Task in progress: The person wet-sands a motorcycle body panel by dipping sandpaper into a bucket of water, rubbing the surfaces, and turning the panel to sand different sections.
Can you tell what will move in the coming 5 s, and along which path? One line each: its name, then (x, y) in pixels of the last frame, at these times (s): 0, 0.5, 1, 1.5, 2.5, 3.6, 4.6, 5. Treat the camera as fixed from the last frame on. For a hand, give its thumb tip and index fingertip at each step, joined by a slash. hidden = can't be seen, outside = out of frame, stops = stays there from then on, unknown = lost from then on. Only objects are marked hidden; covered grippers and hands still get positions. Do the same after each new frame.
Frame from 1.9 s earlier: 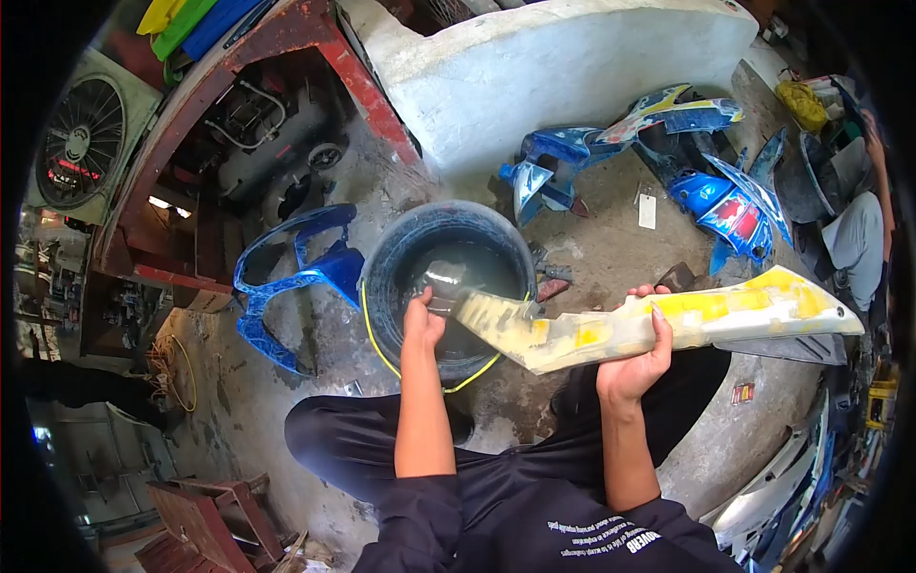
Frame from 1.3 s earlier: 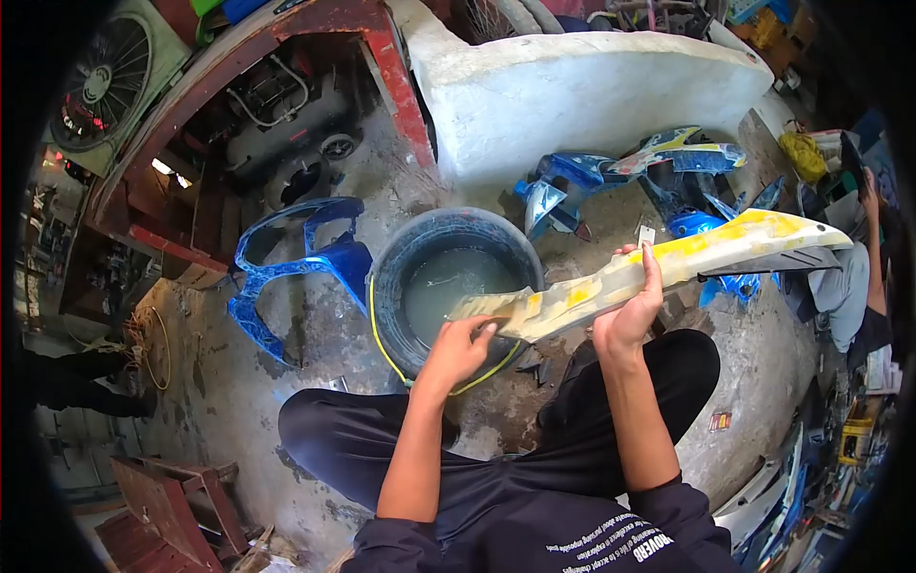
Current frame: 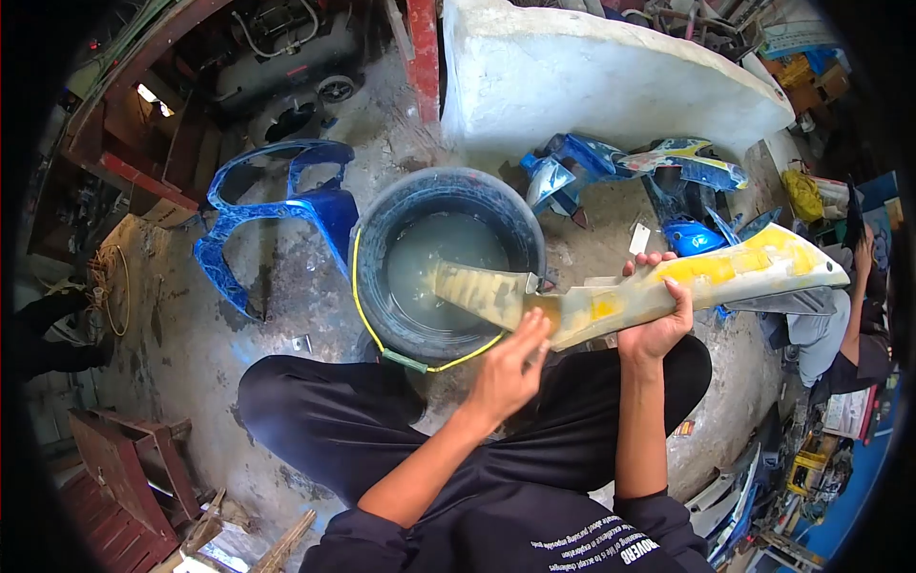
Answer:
yellow and cream motorcycle body panel: (641, 295) (640, 301) (649, 303) (651, 329) (652, 332) (654, 332) (649, 338) (652, 339)
small brown sandpaper piece: (541, 311) (488, 296) (530, 312) (497, 303) (526, 323) (536, 324) (533, 331) (552, 344)
left hand: (534, 336)/(535, 315) (490, 313)/(493, 288) (530, 337)/(535, 319) (497, 319)/(504, 297) (532, 348)/(535, 330) (545, 352)/(546, 328) (543, 356)/(541, 338) (541, 375)/(555, 345)
right hand: (671, 281)/(664, 252) (666, 285)/(661, 259) (683, 288)/(678, 261) (695, 320)/(693, 293) (688, 316)/(686, 294) (684, 322)/(682, 300) stops

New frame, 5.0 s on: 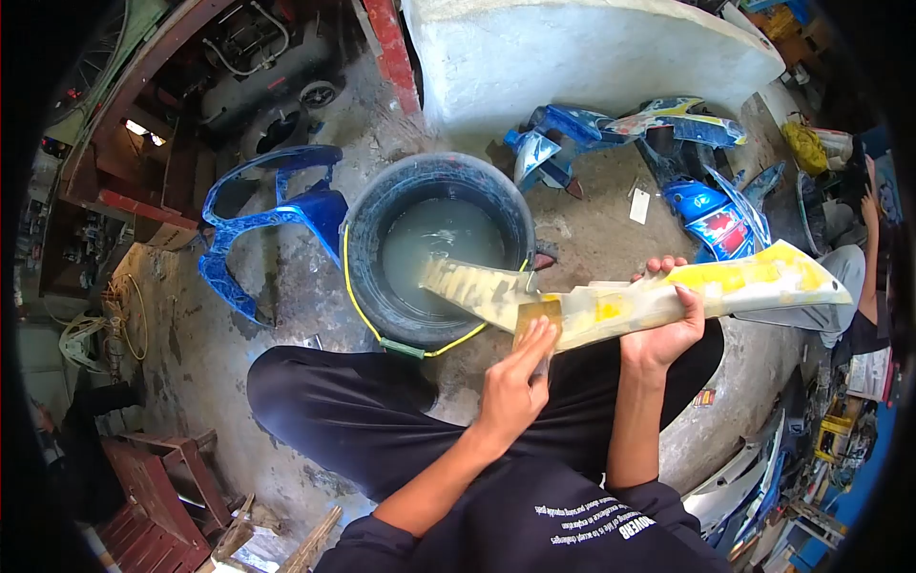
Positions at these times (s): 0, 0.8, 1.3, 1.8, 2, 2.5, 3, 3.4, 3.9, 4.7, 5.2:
yellow and cream motorcycle body panel: (644, 304) (640, 302) (641, 308) (652, 308) (655, 309) (651, 310) (660, 311) (654, 312) (658, 311) (668, 314) (667, 314)
small brown sandpaper piece: (538, 317) (496, 301) (532, 305) (566, 309) (500, 294) (511, 304) (540, 321) (509, 307) (535, 317) (511, 291) (535, 302)
left hand: (530, 349)/(541, 318) (510, 325)/(507, 304) (551, 334)/(543, 310) (575, 344)/(576, 316) (494, 311)/(493, 290) (497, 356)/(519, 313) (523, 374)/(553, 332) (500, 352)/(515, 314) (522, 361)/(549, 326) (506, 324)/(515, 292) (529, 346)/(538, 308)
right hand: (676, 289)/(675, 261) (672, 290)/(673, 260) (662, 301)/(665, 268) (679, 301)/(680, 268) (687, 301)/(686, 266) (686, 303)/(683, 270) (691, 303)/(688, 272) (683, 306)/(681, 273) (692, 304)/(688, 274) (693, 311)/(693, 276) (685, 314)/(685, 276)

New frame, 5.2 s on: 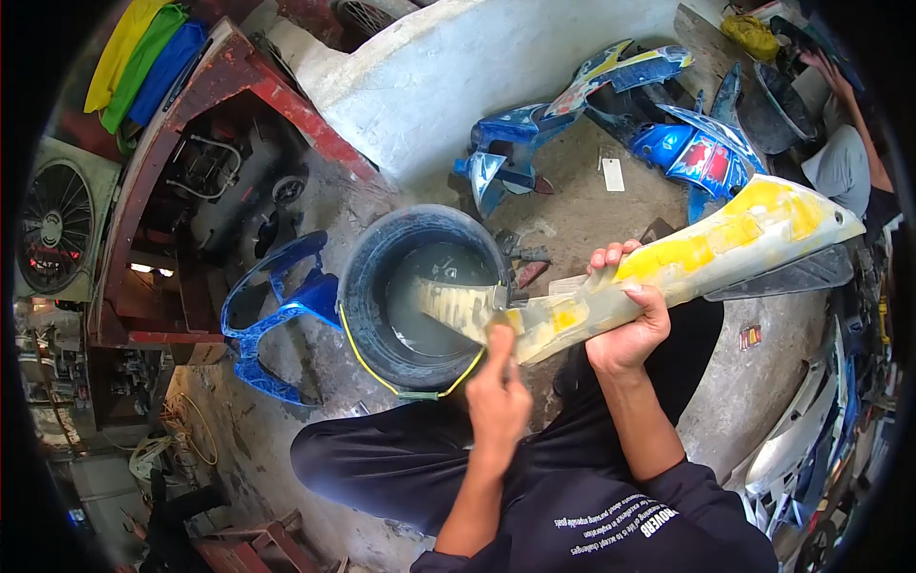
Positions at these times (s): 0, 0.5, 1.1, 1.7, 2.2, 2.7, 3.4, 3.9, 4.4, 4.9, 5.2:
yellow and cream motorcycle body panel: (618, 295) (614, 300) (610, 302) (607, 306) (602, 308) (607, 304) (611, 302) (602, 306) (607, 299) (593, 309) (596, 303)
small brown sandpaper piece: (501, 324) (514, 334) (503, 335) (505, 335) (475, 320) (499, 328) (499, 332) (464, 325) (501, 334) (466, 336) (487, 333)
left hand: (509, 366)/(505, 328) (515, 376)/(513, 336) (507, 385)/(516, 337) (510, 375)/(515, 337) (486, 347)/(483, 319) (502, 364)/(505, 329) (505, 379)/(512, 333) (477, 347)/(477, 319) (512, 374)/(509, 327) (480, 363)/(479, 333) (497, 374)/(500, 335)

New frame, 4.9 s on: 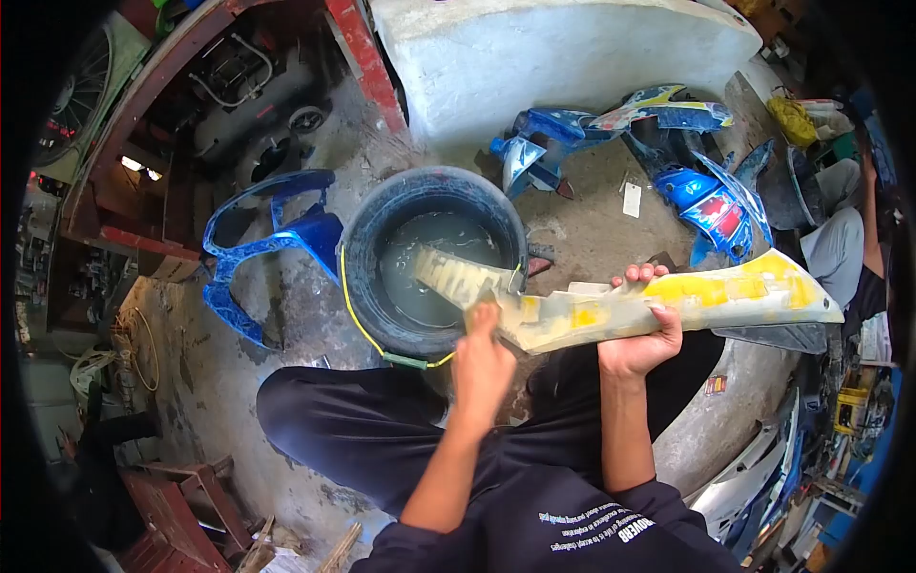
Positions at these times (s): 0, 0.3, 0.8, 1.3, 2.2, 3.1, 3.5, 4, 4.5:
small brown sandpaper piece: (482, 309) (507, 311) (494, 311) (515, 313) (538, 306) (531, 290) (544, 302) (513, 286) (536, 300)
left hand: (491, 340)/(495, 310) (507, 355)/(519, 317) (498, 351)/(509, 308) (513, 361)/(526, 313) (568, 346)/(555, 308) (555, 321)/(540, 284) (567, 335)/(558, 299) (549, 319)/(536, 291) (558, 326)/(547, 295)

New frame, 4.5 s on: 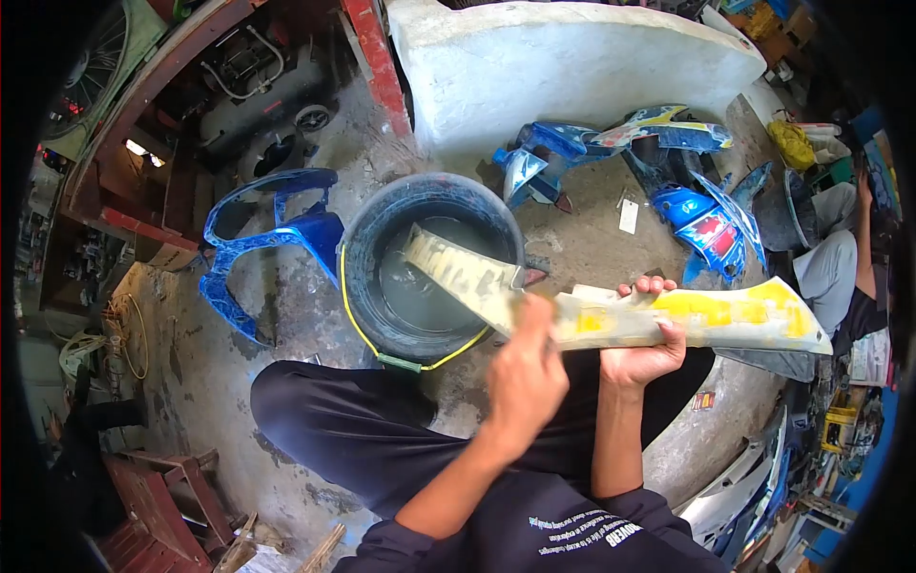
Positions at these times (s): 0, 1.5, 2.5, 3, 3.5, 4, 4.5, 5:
small brown sandpaper piece: (534, 308) (517, 300) (505, 299) (531, 311) (474, 292) (513, 315) (477, 304) (526, 328)
left hand: (553, 333)/(544, 303) (536, 325)/(523, 295) (532, 326)/(518, 295) (545, 341)/(537, 307) (491, 306)/(484, 288) (526, 352)/(525, 319) (491, 331)/(488, 307) (525, 367)/(532, 337)

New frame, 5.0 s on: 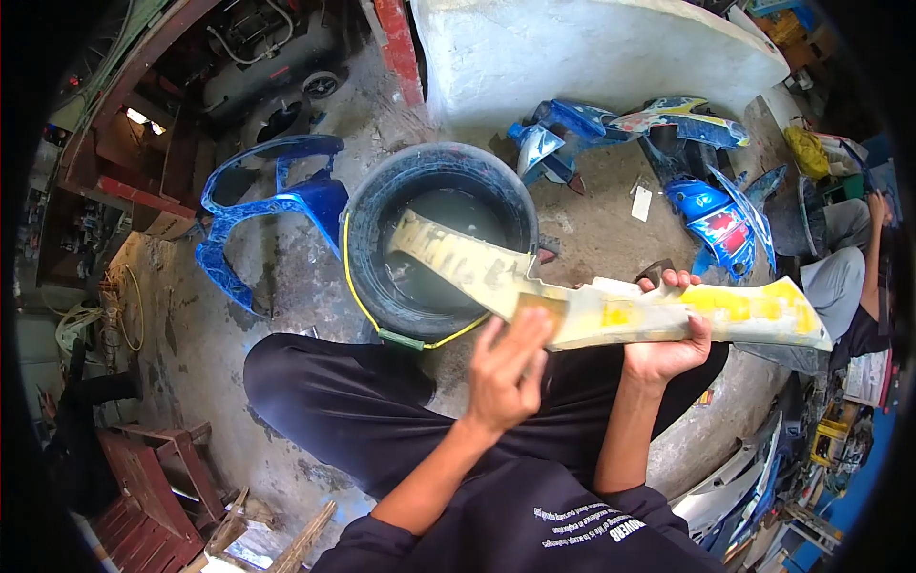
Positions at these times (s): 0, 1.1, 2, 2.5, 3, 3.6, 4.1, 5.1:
yellow and cream motorcycle body panel: (644, 314) (642, 313) (636, 316) (639, 318) (632, 320) (627, 321) (627, 321) (623, 315)
small brown sandpaper piece: (541, 311) (550, 312) (538, 323) (540, 320) (546, 322) (548, 322) (540, 319) (420, 256)
left hand: (538, 353)/(546, 321) (559, 366)/(562, 326) (544, 362)/(551, 332) (545, 359)/(552, 330) (556, 363)/(562, 331) (551, 360)/(555, 330) (552, 359)/(556, 329) (425, 256)/(421, 255)
right hand: (696, 321)/(695, 279) (690, 317)/(689, 282) (684, 318)/(683, 283) (688, 321)/(689, 283) (673, 326)/(679, 285) (669, 325)/(676, 282) (669, 328)/(678, 284) (659, 319)/(668, 282)

